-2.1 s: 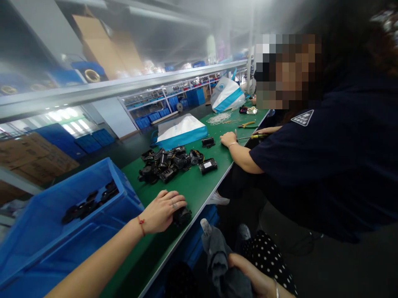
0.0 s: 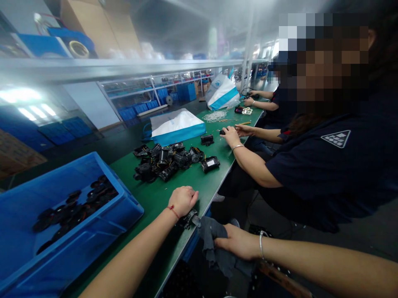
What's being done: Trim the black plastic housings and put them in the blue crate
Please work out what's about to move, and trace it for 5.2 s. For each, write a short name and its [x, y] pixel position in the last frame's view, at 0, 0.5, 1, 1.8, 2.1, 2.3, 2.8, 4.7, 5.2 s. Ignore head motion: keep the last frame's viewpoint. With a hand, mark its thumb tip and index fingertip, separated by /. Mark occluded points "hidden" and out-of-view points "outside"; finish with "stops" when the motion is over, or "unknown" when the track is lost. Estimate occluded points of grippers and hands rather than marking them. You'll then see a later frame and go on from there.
black plastic housing: [188, 219] [191, 214] [189, 222] [187, 224] [187, 224] [188, 223] [186, 224] outside outside
wooden-handled knife wrapped in gray cloth: [223, 248] [230, 211] [233, 263] [220, 258] [222, 253] [223, 253] [236, 223] [83, 146] [70, 184]
left hand: [198, 192]/[192, 201] [197, 189]/[193, 197] [195, 194]/[191, 204] [195, 195]/[189, 206] [196, 195]/[190, 207] [195, 195]/[190, 206] [195, 194]/[190, 204] outside outside
right hand: [215, 244]/[215, 249] [222, 216]/[214, 210] [221, 253]/[217, 283] [208, 250]/[196, 268] [212, 245]/[200, 263] [213, 247]/[208, 270] [225, 221]/[215, 211] [64, 155]/[55, 142] [57, 198]/[50, 180]

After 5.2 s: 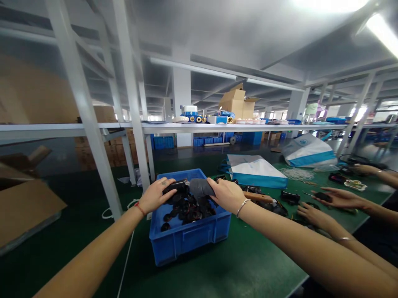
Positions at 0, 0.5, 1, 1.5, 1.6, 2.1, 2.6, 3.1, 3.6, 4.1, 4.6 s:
black plastic housing: [175, 189] [172, 192] [171, 194] [173, 195] [175, 193] [168, 190] [220, 258] [271, 292] [278, 290] [272, 288] [274, 290]
wooden-handled knife wrapped in gray cloth: [218, 191] [216, 201] [215, 197] [219, 202] [218, 201] [219, 203] [261, 265] outside outside outside outside
left hand: [176, 190]/[176, 183] [171, 193]/[172, 185] [169, 197]/[170, 187] [172, 197]/[173, 188] [173, 197]/[174, 188] [167, 188]/[165, 184] [214, 247]/[216, 256] [252, 251]/[250, 246] [280, 262]/[272, 270] [275, 268]/[270, 281] [276, 269]/[271, 282]
right hand: [211, 196]/[209, 184] [210, 203]/[207, 190] [209, 203]/[206, 191] [212, 205]/[210, 193] [212, 205]/[210, 194] [215, 201]/[216, 195] [252, 252]/[246, 248] outside outside outside outside

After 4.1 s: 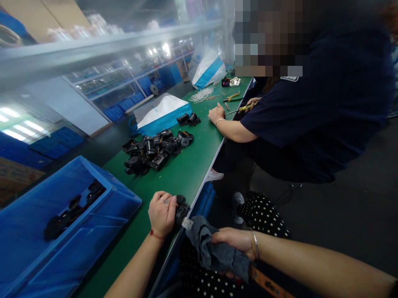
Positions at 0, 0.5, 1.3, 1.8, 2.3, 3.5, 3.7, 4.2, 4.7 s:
wooden-handled knife wrapped in gray cloth: [219, 253] [219, 247] [220, 238] [217, 209] [229, 236] [219, 230] [214, 207] [225, 247] [218, 238]
right hand: [209, 240]/[204, 254] [208, 231]/[215, 264] [201, 232]/[207, 241] [210, 217]/[211, 204] [214, 233]/[218, 232] [201, 224]/[211, 236] [205, 213]/[205, 207] [211, 232]/[213, 243] [208, 232]/[203, 253]

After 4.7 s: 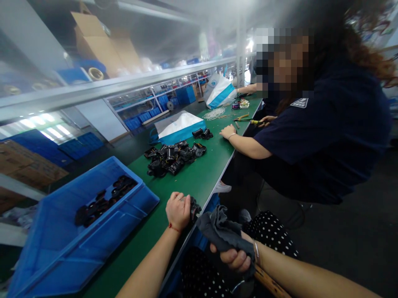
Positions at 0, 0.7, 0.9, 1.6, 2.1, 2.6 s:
black plastic housing: [193, 209] [101, 204] [75, 212] [71, 200] [58, 203] [56, 207]
wooden-handled knife wrapped in gray cloth: [227, 238] [153, 231] [129, 234] [119, 197] [117, 200] [111, 191]
left hand: [189, 196]/[189, 208] [76, 198]/[98, 200] [45, 205]/[74, 207] [58, 180]/[65, 195] [35, 183]/[47, 198] [30, 184]/[41, 197]
right hand: [219, 231]/[213, 251] [147, 226]/[135, 256] [127, 227]/[109, 265] [108, 199]/[113, 191] [106, 207]/[110, 197] [98, 198]/[105, 188]

